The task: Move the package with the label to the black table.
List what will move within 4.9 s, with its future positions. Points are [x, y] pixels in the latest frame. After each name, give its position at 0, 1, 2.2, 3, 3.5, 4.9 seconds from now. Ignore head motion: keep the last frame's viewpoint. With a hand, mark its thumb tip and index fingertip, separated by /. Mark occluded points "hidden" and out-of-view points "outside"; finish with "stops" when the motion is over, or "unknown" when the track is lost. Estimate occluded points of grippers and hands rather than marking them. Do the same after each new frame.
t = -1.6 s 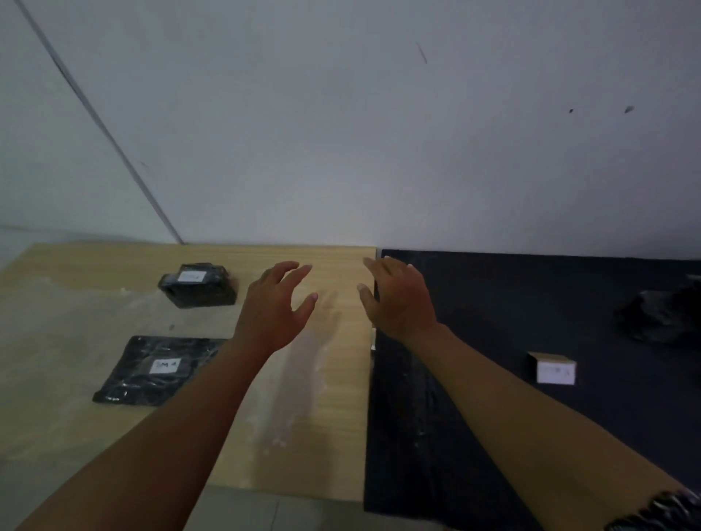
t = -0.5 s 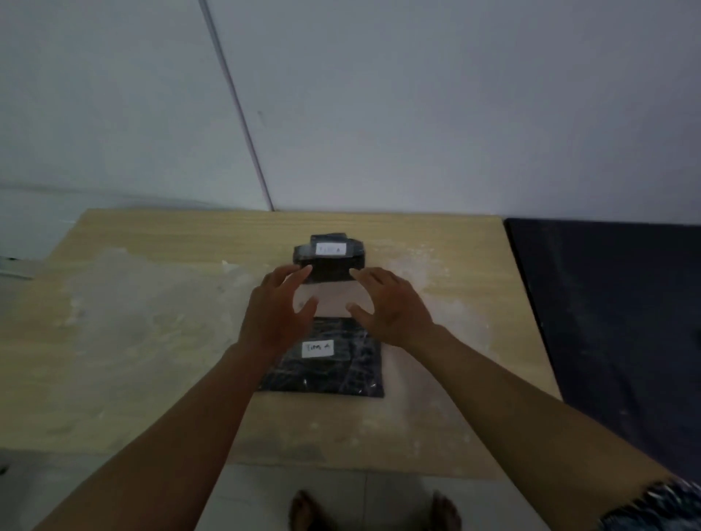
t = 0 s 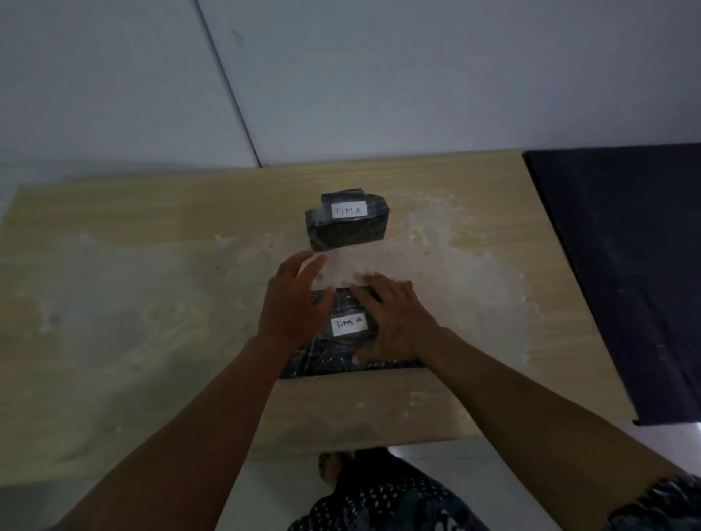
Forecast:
small black wrapped package labeled TIM A: [347, 219] [354, 217] [409, 215] [660, 261] outside outside
flat black wrapped package labeled TIM A: [348, 334] [343, 319] [486, 296] outside outside outside
left hand: [330, 289]/[321, 258] [348, 236]/[337, 181] [407, 236]/[410, 184] [672, 298]/[682, 223] outside outside
right hand: [352, 356]/[354, 280] [345, 368]/[351, 282] [443, 336]/[533, 280] outside outside outside

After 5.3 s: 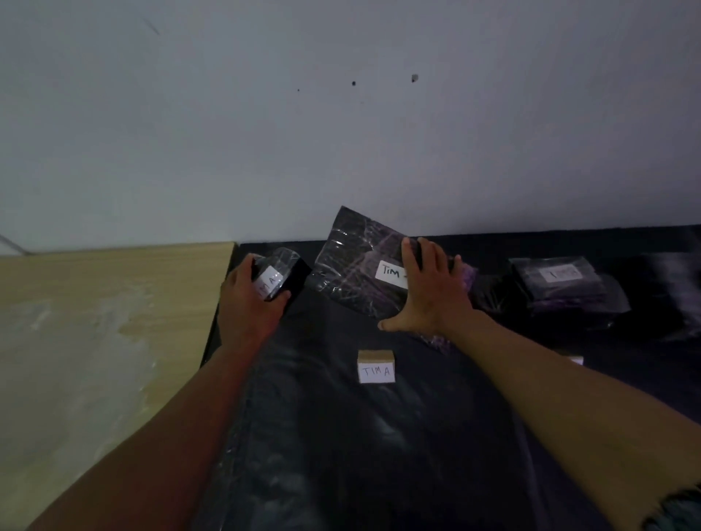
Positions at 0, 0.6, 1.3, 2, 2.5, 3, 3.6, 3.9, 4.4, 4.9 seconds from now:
small black wrapped package labeled TIM A: [275, 277] [302, 263] [355, 279] [380, 290] [375, 300] [374, 282] [370, 251] [370, 249] stops
flat black wrapped package labeled TIM A: [389, 276] [375, 296] [377, 315] [387, 321] [375, 326] [372, 308] [369, 277] [369, 276] [367, 269] [367, 269]
left hand: [287, 293]/[253, 256] [309, 282]/[288, 237] [359, 302]/[353, 255] [381, 315]/[364, 248] [345, 349]/[339, 307] [346, 321]/[341, 290] [346, 288]/[336, 262] [345, 292]/[337, 260] [367, 291]/[353, 281] [465, 290]/[440, 260]
right hand: [377, 329]/[405, 240] [378, 335]/[374, 261] [385, 345]/[396, 276] [403, 338]/[419, 292] [402, 340]/[413, 299] [398, 321]/[403, 287] [391, 291]/[398, 266] [391, 288]/[395, 262] [409, 277]/[420, 248] [502, 278]/[504, 244]

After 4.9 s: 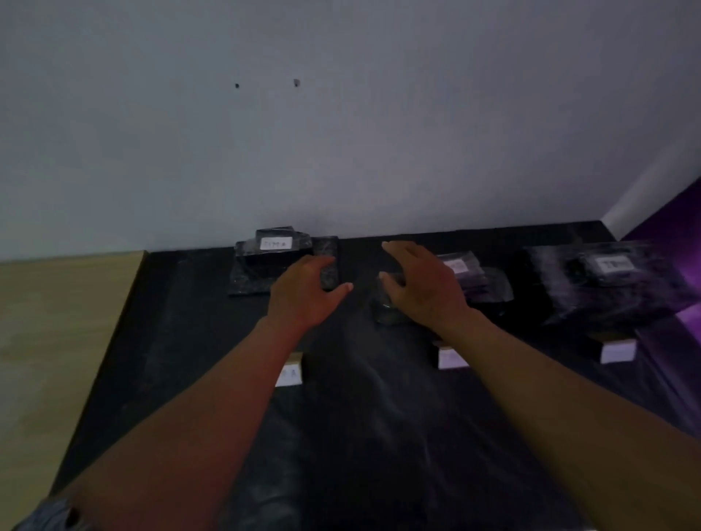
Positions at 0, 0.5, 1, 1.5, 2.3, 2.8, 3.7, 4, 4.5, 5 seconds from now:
stack of black packages labeled TIM B: [458, 282] [458, 282] [458, 282] [441, 281] [422, 232] stops
left hand: [351, 286]/[331, 258] [426, 301]/[401, 262] [436, 317]/[395, 269] [432, 315]/[413, 285] [401, 256]/[395, 238] [398, 246]/[392, 229] [467, 253]/[447, 218] [540, 256]/[515, 219] [630, 283]/[603, 244] [619, 303]/[591, 266]
right hand: [383, 273]/[386, 240] [476, 290]/[486, 247] [473, 307]/[495, 258] [467, 307]/[474, 273] [447, 256]/[450, 229] [444, 247]/[447, 221] [514, 243]/[516, 216] [589, 245]/[586, 218] [681, 265]/[676, 230] [667, 299]/[669, 244]

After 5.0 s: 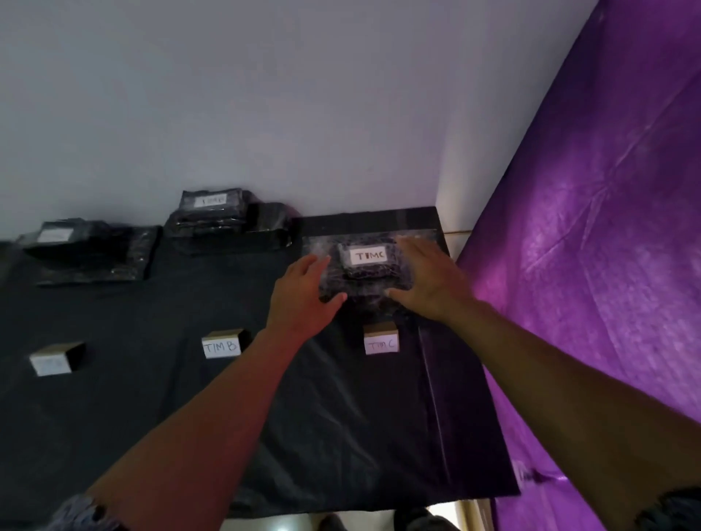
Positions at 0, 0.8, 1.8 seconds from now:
stack of black packages labeled TIM C: [369, 268] [369, 247] [366, 203]
left hand: [343, 296]/[325, 258] [355, 279]/[332, 246] [354, 235]/[333, 204]
right hand: [385, 293]/[401, 236] [396, 286]/[405, 239] [392, 235]/[401, 193]

